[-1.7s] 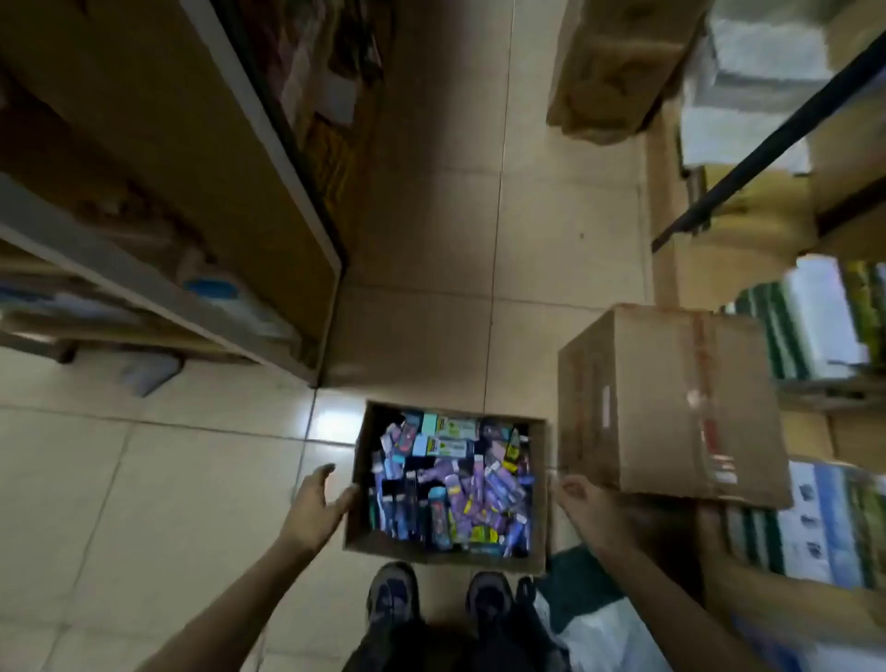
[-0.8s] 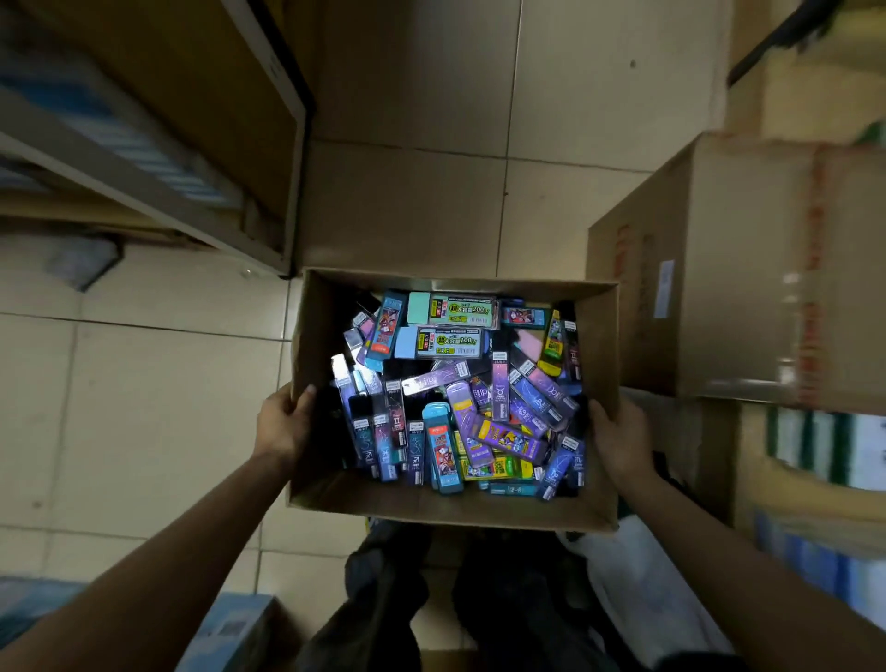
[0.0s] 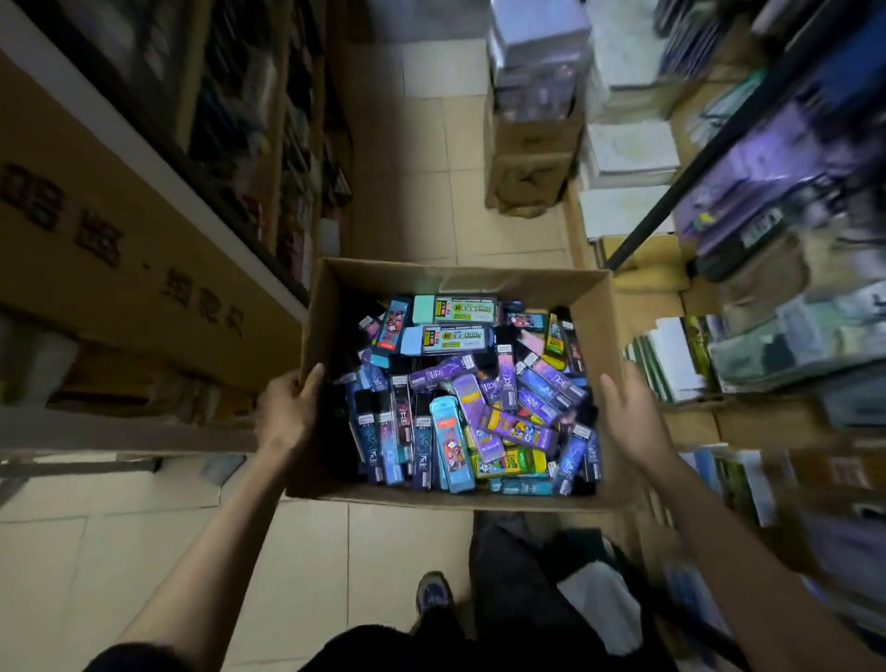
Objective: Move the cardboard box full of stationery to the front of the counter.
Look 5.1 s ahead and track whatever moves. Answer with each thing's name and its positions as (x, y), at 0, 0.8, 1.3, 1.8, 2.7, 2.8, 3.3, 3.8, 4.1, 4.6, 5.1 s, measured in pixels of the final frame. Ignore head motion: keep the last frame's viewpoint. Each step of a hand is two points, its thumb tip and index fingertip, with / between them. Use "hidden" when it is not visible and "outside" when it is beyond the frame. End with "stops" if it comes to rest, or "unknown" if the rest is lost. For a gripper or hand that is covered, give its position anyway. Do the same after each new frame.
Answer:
open cardboard box of stationery: (464, 388) (448, 76) outside outside outside outside outside outside outside outside outside
left hand: (320, 362)/(326, 389) (331, 63)/(331, 92) outside outside outside outside outside outside outside outside outside
right hand: (605, 373)/(611, 360) (556, 36)/(557, 41) outside outside outside outside outside outside outside outside outside

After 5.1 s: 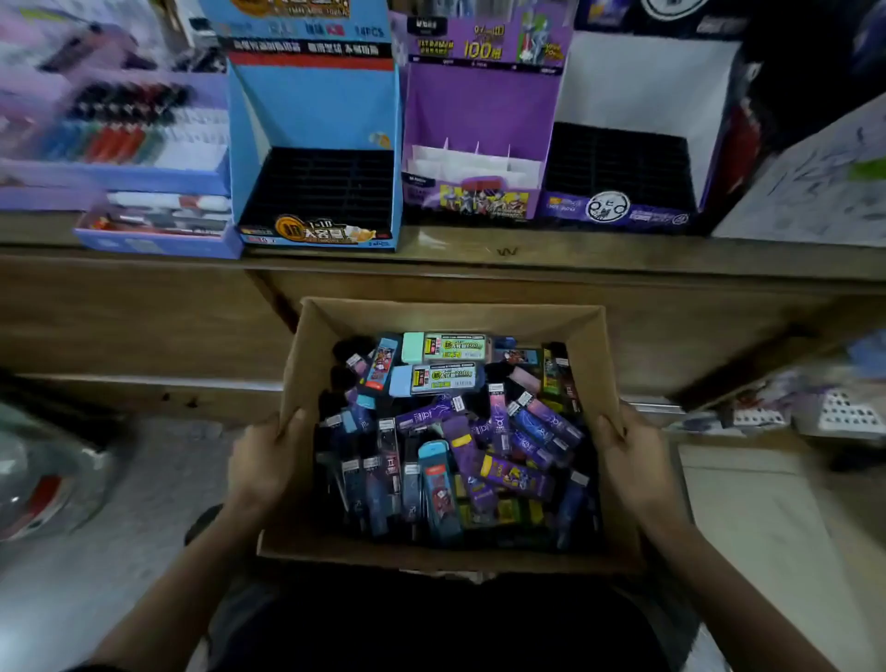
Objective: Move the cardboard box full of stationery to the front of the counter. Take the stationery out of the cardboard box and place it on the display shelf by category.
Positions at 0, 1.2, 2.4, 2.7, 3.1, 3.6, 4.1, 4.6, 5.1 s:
open cardboard box of stationery: (451, 435) (458, 384) stops
pinkish-purple lead case with black cap: hidden hidden hidden hidden hidden hidden (454, 348) (314, 144) (574, 114)
blue lead case with black cap: hidden hidden (508, 456) (518, 452) (544, 446) (477, 397) (440, 336) (252, 232) (325, 186)
violet lead case with black cap: hidden hidden (493, 464) (504, 462) (529, 458) (460, 415) (420, 357) (228, 251) (300, 205)
black and pink lead case: hidden hidden (407, 437) (403, 412) (441, 415) (450, 365) (406, 282) (184, 162) (268, 109)
dark blue lead case with black cap: hidden hidden hidden hidden hidden hidden hidden (211, 293) (266, 276)
left hand: (302, 409)/(300, 447) (371, 417)/(363, 398) (418, 438)/(415, 425) (410, 409)/(408, 401) (450, 416)/(449, 408) (487, 394)/(468, 368) (440, 327)/(431, 304) (244, 208)/(221, 187) (318, 159)/(306, 130)
right hand: (601, 415)/(596, 412) (531, 418)/(542, 387) (485, 476)/(518, 430) (494, 479)/(521, 435) (529, 466)/(550, 436) (466, 426)/(482, 382) (454, 340)/(445, 323) (302, 145)/(324, 131) (574, 75)/(567, 83)

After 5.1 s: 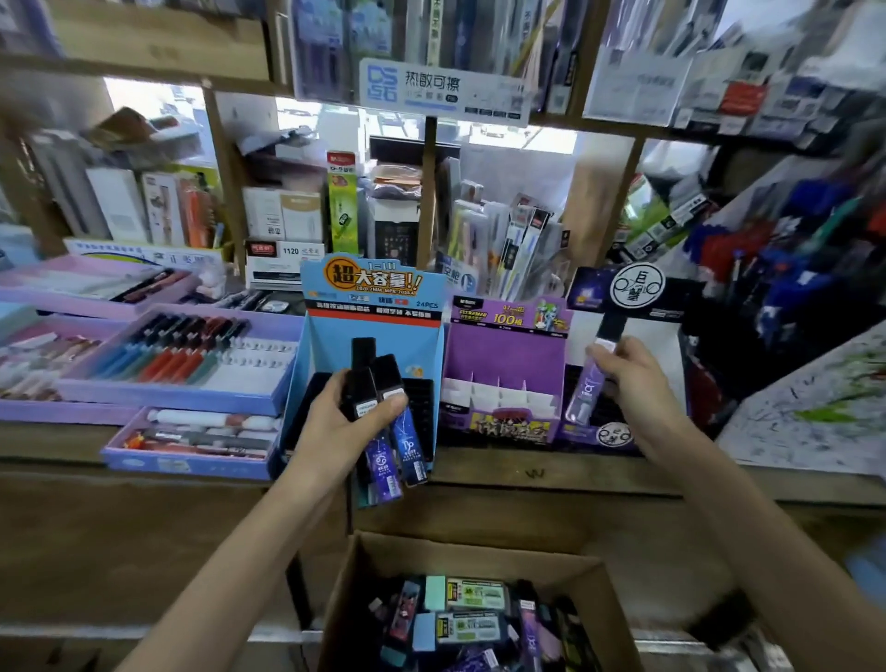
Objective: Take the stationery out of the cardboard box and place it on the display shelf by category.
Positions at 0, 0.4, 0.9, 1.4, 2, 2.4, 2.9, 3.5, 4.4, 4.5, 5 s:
pinkish-purple lead case with black cap: (594, 370) (570, 382) (607, 424) (582, 351) (571, 357) (580, 353) stops
blue lead case with black cap: (400, 421) (439, 424) (478, 431) (504, 427) (506, 433) (528, 429) (595, 394) (593, 356) (600, 357) stops
violet lead case with black cap: (375, 438) (416, 436) (454, 442) (480, 440) (483, 445) (504, 438) (514, 442) (484, 443) (493, 424) (491, 425) (499, 408)
black and pink lead case: (363, 360) (409, 363) (450, 370) (475, 369) (477, 375) (504, 367) (513, 370) (483, 370) (478, 361) (475, 362) (479, 354)
purple-teal lead case with black cap: hidden hidden hidden (470, 472) (473, 482) (489, 477) (497, 482) (471, 484) hidden hidden hidden
dark blue lead case with black cap: (325, 507) (373, 492) (430, 474) (458, 471) (459, 477) (477, 476) (483, 479) (458, 478) (484, 460) (486, 465) (494, 443)
left hand: (404, 401)/(385, 374) (447, 402)/(425, 375) (485, 411)/(464, 380) (510, 406)/(489, 380) (513, 411)/(491, 382) (539, 408)/(518, 380) (550, 408)/(529, 387) (517, 402)/(498, 385) (518, 381)/(503, 374) (516, 380)/(501, 374) (519, 398)/(539, 403)
right hand: (589, 344)/(585, 349) (568, 358)/(562, 355) (599, 398)/(599, 407) (578, 350)/(580, 349) (568, 363)/(581, 384) (562, 376)/(557, 388) (605, 359)/(605, 351) (606, 342)/(607, 321) (493, 443)/(480, 435) (489, 444)/(475, 438) (498, 430)/(474, 435)

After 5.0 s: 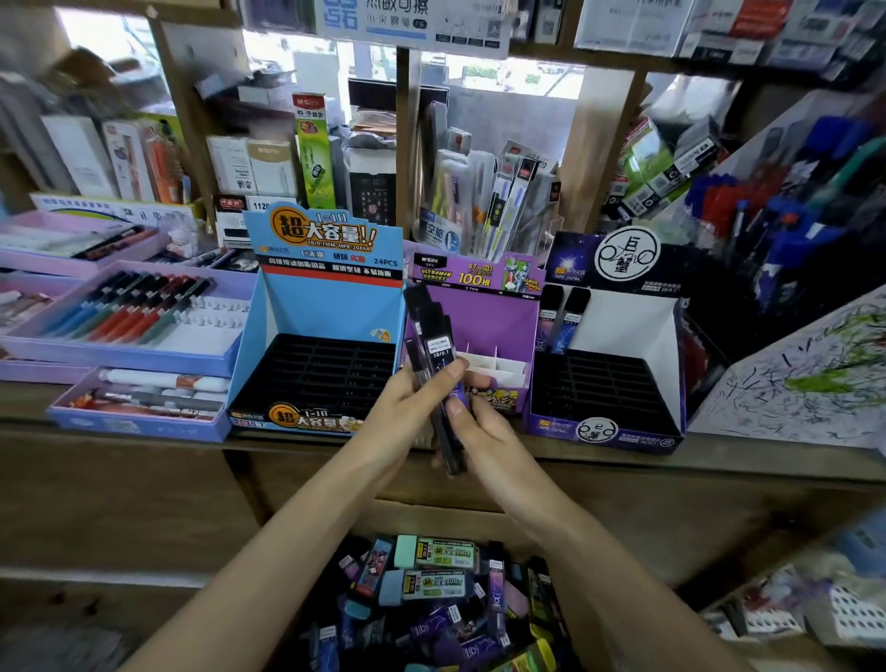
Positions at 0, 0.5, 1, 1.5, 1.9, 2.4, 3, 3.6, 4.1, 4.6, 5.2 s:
violet lead case with black cap: (447, 371) (446, 368) (549, 340) (595, 322) stops
black and pink lead case: (421, 312) (431, 318) (470, 334) (483, 339) (483, 338) (527, 359) (632, 302) (608, 326) stops
purple-teal lead case with black cap: hidden hidden hidden hidden hidden (514, 366) (496, 394) (487, 393) (499, 393) (618, 327) (632, 326)
dark blue lead case with black cap: (435, 409) (426, 401) (448, 385) (460, 387) (460, 385) (494, 399) (470, 407) (459, 409) (473, 408) (495, 398) (498, 395)
left hand: (464, 361)/(486, 366) (461, 358)/(469, 351) (475, 335)/(487, 354) (492, 346)/(499, 359) (492, 344)/(499, 360) (532, 364)/(539, 372) (515, 379)/(522, 373) (507, 381)/(509, 375) (512, 376)/(525, 376) (529, 358)/(525, 358) (524, 344)/(529, 362)
right hand: (446, 395)/(423, 399) (447, 327)/(451, 328) (563, 314)/(566, 315) (601, 309)/(602, 305) (586, 318)/(588, 322) (543, 339)/(544, 336) (650, 286)/(652, 283) (616, 316)/(618, 310) (603, 316)/(604, 336) (637, 295)/(644, 285) (643, 302)/(640, 292)

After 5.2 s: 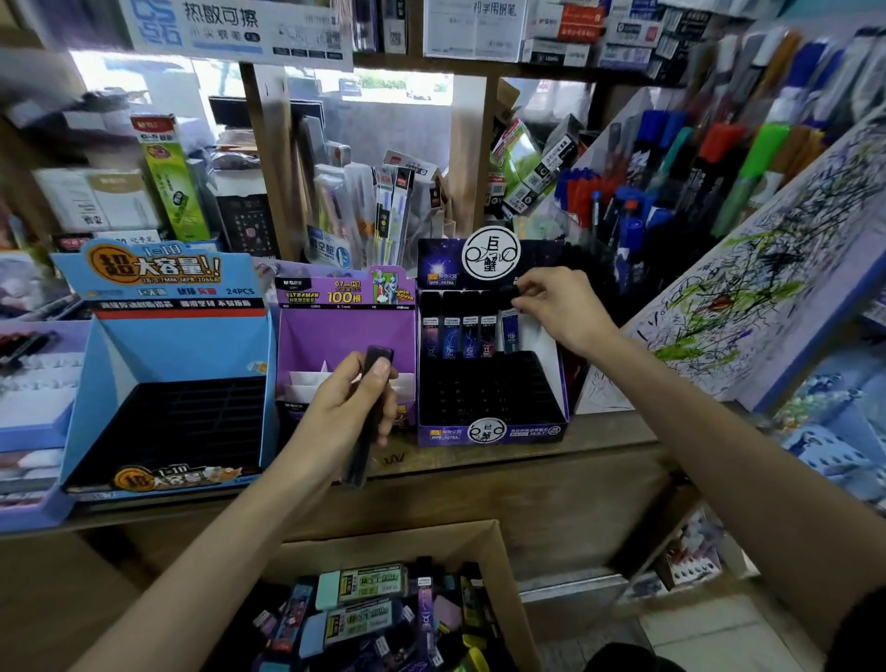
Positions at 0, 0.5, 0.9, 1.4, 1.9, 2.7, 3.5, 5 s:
dark blue lead case with black cap: (367, 417) (392, 414) (400, 397) (413, 387) (529, 300) (530, 322) stops
left hand: (388, 360)/(397, 378) (395, 376)/(414, 373) (400, 356)/(400, 356) (402, 363)/(404, 354) (437, 364)/(413, 334) (431, 393)/(404, 376) (431, 394)/(406, 377) outside
right hand: (516, 298)/(513, 289) (518, 309)/(527, 317) (410, 391)/(412, 379) (413, 393)/(404, 367) (531, 274)/(540, 262) (540, 294)/(536, 278) (540, 307)/(538, 294) outside

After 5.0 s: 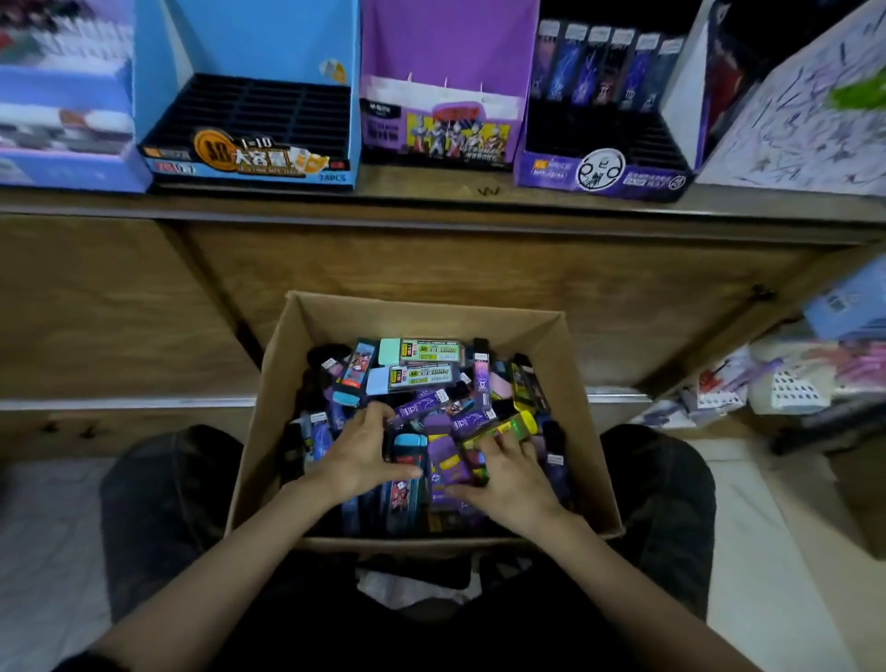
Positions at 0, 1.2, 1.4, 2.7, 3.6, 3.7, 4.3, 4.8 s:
wide purple lead case with yellow label: (455, 478) (434, 408) (415, 383) (388, 13) outside stops
wide purple lead case with yellow label: hidden (424, 387) (402, 362) (265, 126) (329, 112) (336, 111) outside (399, 59)
bunch of teal and dark lead cases: (403, 481) (389, 406) (374, 372) (218, 106) (287, 104) (295, 99) (296, 114) (291, 106)
left hand: (420, 471)/(396, 419) (402, 366)/(415, 364) (382, 326)/(416, 339) (255, 36)/(262, 46) (316, 14)/(325, 24) (318, 1)/(336, 22) (291, 32)/(293, 38) (288, 24)/(295, 31)
right hand: (444, 486)/(477, 440) (416, 396)/(414, 376) (398, 368)/(393, 351) outside (340, 36)/(338, 40) (333, 74)/(335, 56) outside (389, 40)/(419, 57)

